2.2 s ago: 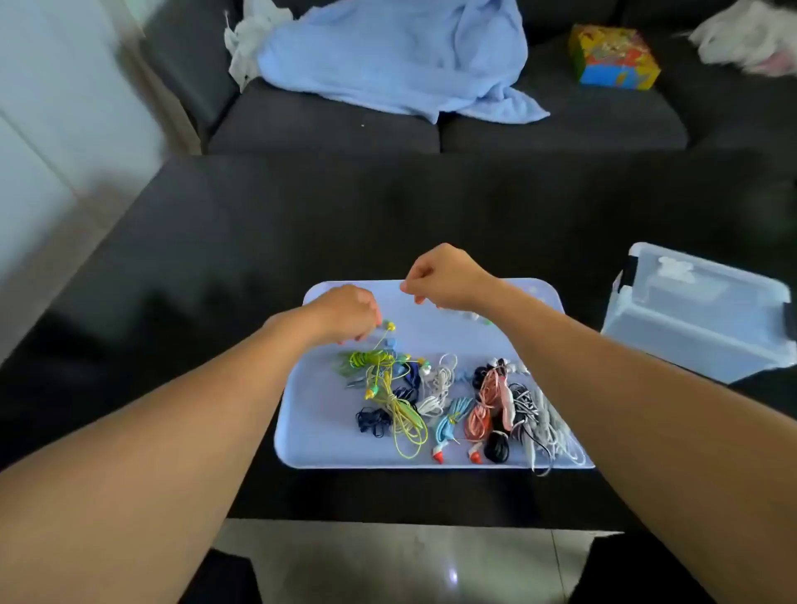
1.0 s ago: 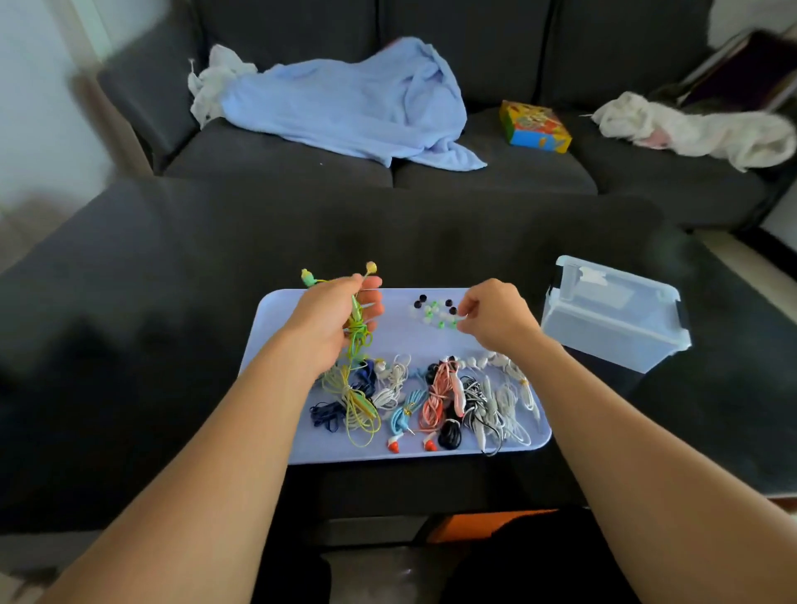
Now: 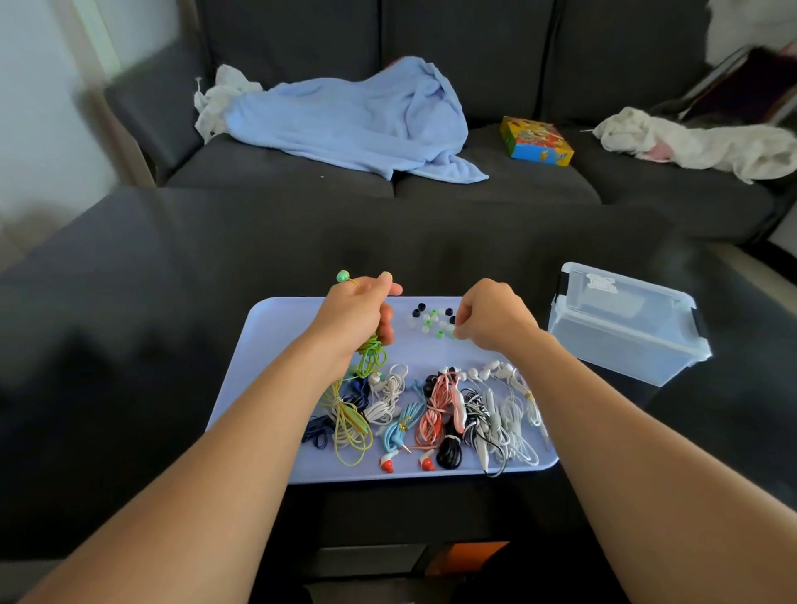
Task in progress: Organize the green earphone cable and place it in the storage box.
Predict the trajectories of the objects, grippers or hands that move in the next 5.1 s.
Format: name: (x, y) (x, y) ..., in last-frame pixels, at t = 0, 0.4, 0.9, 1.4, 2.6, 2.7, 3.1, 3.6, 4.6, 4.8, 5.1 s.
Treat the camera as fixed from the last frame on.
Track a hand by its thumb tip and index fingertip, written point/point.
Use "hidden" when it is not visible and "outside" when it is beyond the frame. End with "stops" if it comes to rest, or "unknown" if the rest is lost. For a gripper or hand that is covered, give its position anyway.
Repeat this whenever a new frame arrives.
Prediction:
green earphones: (367, 352) (366, 363) (359, 366) (361, 364) (368, 359) (370, 360) (376, 271) (360, 361) (372, 350) (365, 349) (358, 360)
green silicone ear tip: hidden hidden (417, 280) (408, 285) (404, 280) (408, 279) (410, 276) hidden hidden (400, 279) (410, 292)
left hand: (385, 274)/(402, 292) (405, 296)/(414, 305) (404, 300)/(408, 309) (388, 285)/(408, 311) (386, 273)/(407, 302) (390, 271)/(410, 304) (401, 274)/(402, 314) (397, 274)/(409, 296) (392, 270)/(407, 274) (395, 279)/(402, 282) (407, 291)/(411, 299)
right hand: (458, 329)/(461, 324) (462, 326)/(462, 322) (422, 280)/(417, 286) (412, 284)/(403, 288) (413, 282)/(400, 284) (417, 283)/(405, 286) (416, 283)/(407, 285) (409, 281)/(404, 281) (405, 279)/(400, 285) (406, 285)/(408, 287) (409, 306)/(416, 289)

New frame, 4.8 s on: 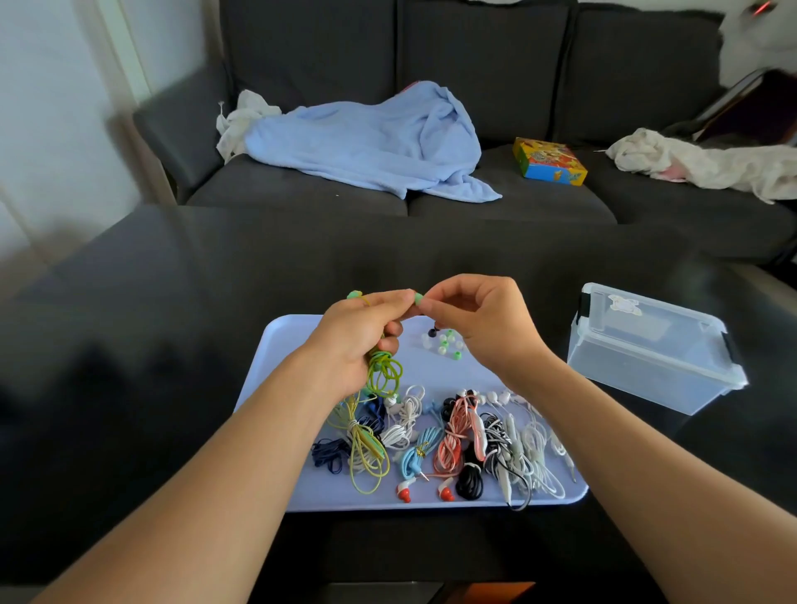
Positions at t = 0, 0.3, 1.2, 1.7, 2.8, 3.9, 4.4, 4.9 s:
green earphones: (382, 370) (375, 382) (367, 389) (368, 393) (370, 392) (362, 400) (376, 393) (379, 390)
green silicone ear tip: (418, 299) (428, 313) (429, 341) (431, 345) (430, 343) hidden hidden (407, 364)
left hand: (413, 299)/(420, 302) (426, 312)/(430, 320) (430, 336)/(432, 334) (435, 341)/(430, 345) (432, 337)/(432, 333) (416, 336)/(417, 349) (411, 336)/(422, 324) (413, 320)/(419, 324)
right hand: (425, 305)/(426, 307) (428, 327)/(435, 309) (420, 357)/(410, 329) (420, 358)/(417, 346) (421, 354)/(418, 343) (462, 354)/(464, 357) (428, 324)/(423, 313) (433, 325)/(429, 313)

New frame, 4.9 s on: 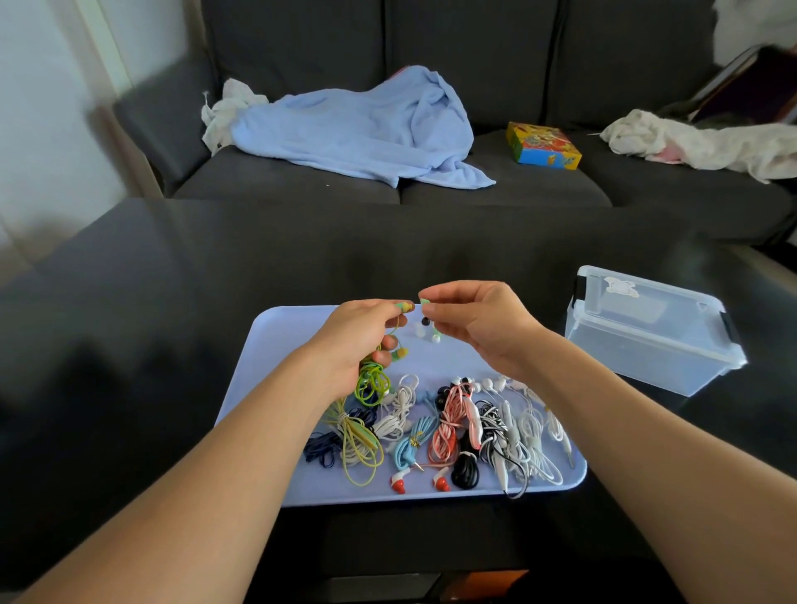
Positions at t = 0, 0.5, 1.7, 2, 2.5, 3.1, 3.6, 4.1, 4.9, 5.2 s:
green earphones: (371, 380) (366, 376) (352, 379) (352, 378) (355, 370) (351, 376) (365, 370) (371, 368) stops
green silicone ear tip: (400, 352) (402, 338) (393, 349) (403, 347) (395, 327) (390, 333) (407, 318) (405, 325) (401, 337) (411, 325)
green silicone ear tip: (425, 301) (420, 304) (424, 319) (427, 313) (425, 297) (414, 307) (421, 289) (421, 286) (429, 293) (432, 289)
left hand: (404, 307)/(411, 311) (409, 301)/(417, 307) (413, 325)/(416, 324) (414, 322)/(422, 319) (412, 303)/(416, 298) (407, 311)/(412, 310) (412, 299)/(422, 290) (414, 293)/(422, 290) (419, 300)/(430, 298) (419, 299)/(428, 292)
right hand: (425, 312)/(420, 299) (425, 313)/(420, 301) (431, 323)/(425, 314) (435, 318)/(419, 311) (434, 305)/(419, 298) (420, 312)/(417, 304) (429, 294)/(421, 289) (432, 287)/(428, 277) (436, 301)/(435, 293) (440, 301)/(435, 290)

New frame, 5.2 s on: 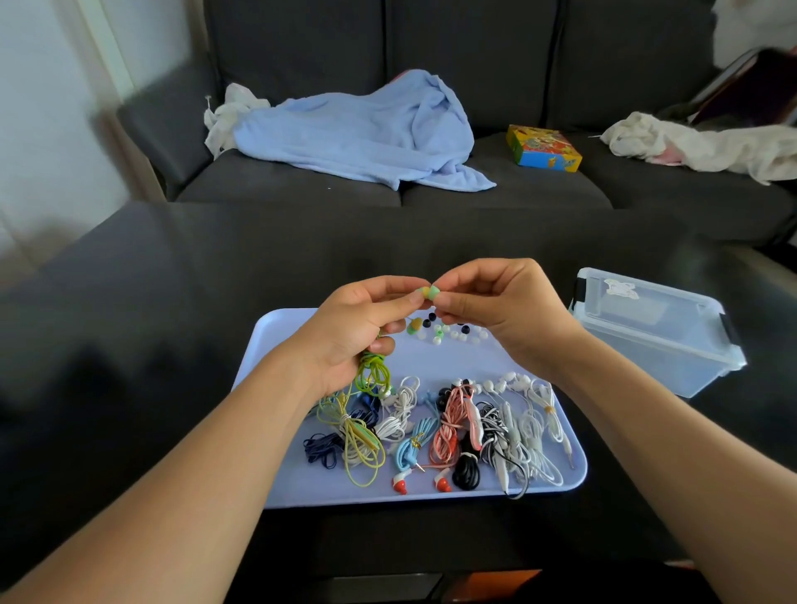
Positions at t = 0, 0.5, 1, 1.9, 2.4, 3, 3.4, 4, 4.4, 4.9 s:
green earphones: (372, 370) (361, 372) (352, 376) (359, 375) (363, 375) (367, 381) (370, 381) (402, 377) (484, 363) (528, 375)
clear plastic box lid: (656, 315) (656, 315) (656, 315) (656, 315) (656, 315) (656, 315) (656, 315) (656, 315) (656, 315) (627, 331)
clear plastic storage box: (649, 342) (649, 342) (649, 342) (649, 342) (649, 342) (649, 342) (649, 342) (649, 342) (649, 342) (641, 367)
green silicone ear tip: (412, 328) (405, 327) (401, 331) (407, 333) (411, 335) (415, 340) (418, 339) (441, 336) hidden hidden
green silicone ear tip: (432, 291) (434, 301) (422, 308) (430, 300) (437, 302) (434, 306) (436, 307) (463, 301) (483, 289) (517, 299)
left hand: (420, 302)/(429, 295) (420, 311)/(428, 302) (409, 319)/(420, 310) (420, 311)/(430, 302) (426, 308)/(427, 287) (430, 316)/(435, 296) (436, 317)/(437, 297) (452, 311)/(461, 301) (489, 303)/(498, 304) (569, 306)/(534, 316)
right hand: (440, 304)/(435, 292) (440, 310)/(432, 303) (429, 317)/(416, 310) (441, 308)/(427, 302) (444, 314)/(416, 297) (439, 310)/(417, 309) (442, 310)/(420, 309) (476, 301)/(449, 295) (573, 343)/(583, 303) (705, 308)/(723, 331)

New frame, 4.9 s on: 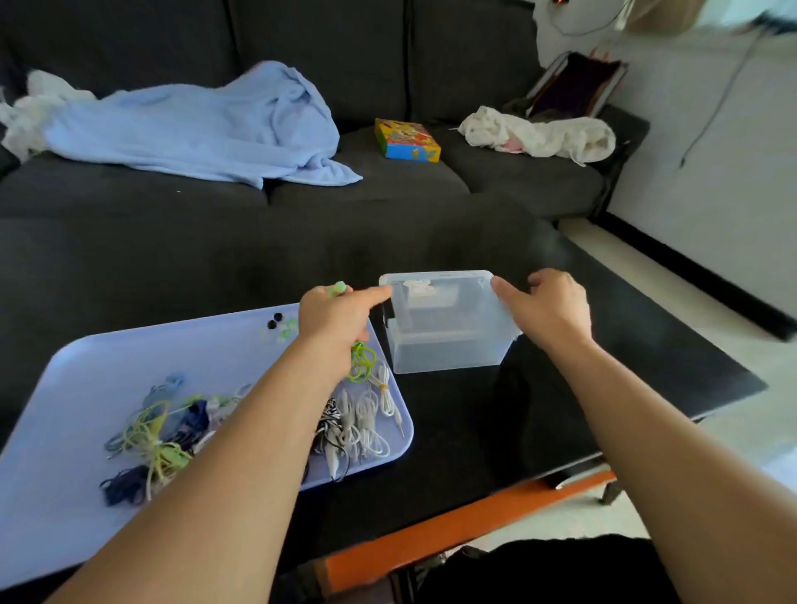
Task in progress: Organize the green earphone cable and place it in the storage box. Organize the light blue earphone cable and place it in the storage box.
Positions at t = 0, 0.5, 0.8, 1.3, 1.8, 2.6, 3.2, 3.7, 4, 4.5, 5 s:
green earphones: (359, 359) (371, 367) (364, 368) (353, 379) (363, 373) (409, 322) (407, 279) (431, 306) (410, 345) stops
light blue earphones: (147, 408) (147, 408) (147, 408) (147, 408) (147, 408) (147, 408) (147, 408) (147, 408) (147, 408) (147, 408) (166, 393)
clear plastic box lid: (446, 303) (443, 302) (446, 303) (439, 295) (502, 231) (555, 339) stops
green silicone ear tip: (339, 288) (358, 290) (347, 295) (345, 308) (355, 302) (381, 268) hidden hidden hidden hidden hidden
left hand: (388, 287)/(356, 301) (388, 300)/(363, 297) (375, 299)/(361, 304) (376, 328)/(361, 319) (392, 314)/(369, 312) (375, 257)/(396, 278) (374, 231)/(396, 248) (331, 309)/(334, 318) (277, 323)/(283, 326) (104, 419)/(95, 412) (176, 396)/(148, 418)
right hand: (498, 274)/(519, 291) (511, 292)/(519, 321) (486, 272)/(509, 283) (431, 328)/(449, 264) (490, 239)/(511, 234) (506, 253)/(524, 259) (406, 287)/(405, 275) (425, 312)/(428, 299) (353, 278)/(358, 268) (199, 381)/(229, 383) (236, 328)/(256, 346)

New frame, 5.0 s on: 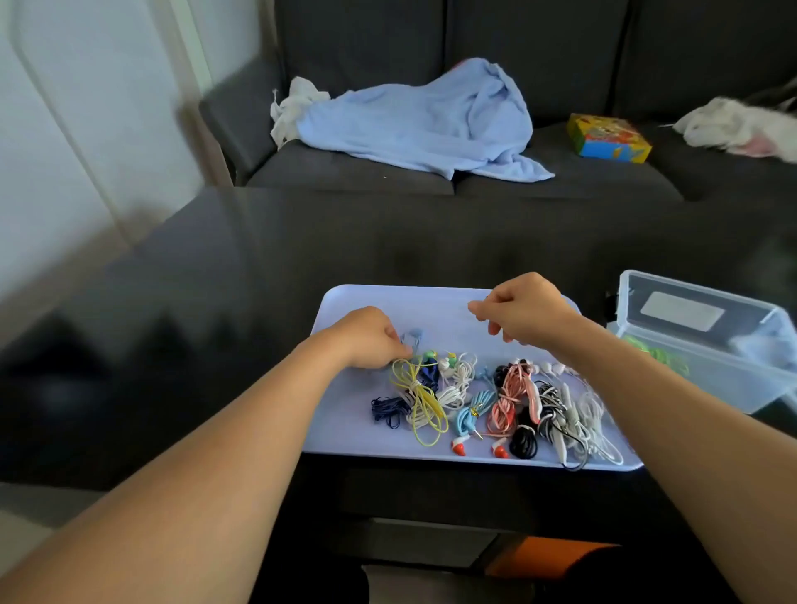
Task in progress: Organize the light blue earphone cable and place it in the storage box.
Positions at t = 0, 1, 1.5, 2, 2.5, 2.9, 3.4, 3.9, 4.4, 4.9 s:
light blue earphones: (406, 344) (453, 283) (438, 302) (413, 296) (423, 298) (442, 282) (436, 272) (432, 268) (440, 266) (446, 256)
translucent white ear tip: hidden hidden hidden hidden (470, 270) (499, 263) (483, 264) (477, 264) (483, 268) (482, 253)
left hand: (411, 348)/(389, 360) (480, 252)/(484, 253) (469, 282)/(478, 284) (432, 285)/(443, 290) (445, 274)/(456, 270) (474, 271)/(481, 266) (473, 274)/(473, 271) (471, 274)/(472, 273) (476, 271)/(474, 273) (478, 255)/(479, 255)
right hand: (471, 301)/(484, 322) (488, 282)/(471, 285) (470, 293)/(471, 297) (476, 314)/(489, 313) (470, 275)/(472, 273) (496, 269)/(494, 259) (483, 272)/(478, 264) (482, 269)/(475, 265) (488, 276)/(483, 268) (488, 263)/(485, 255)

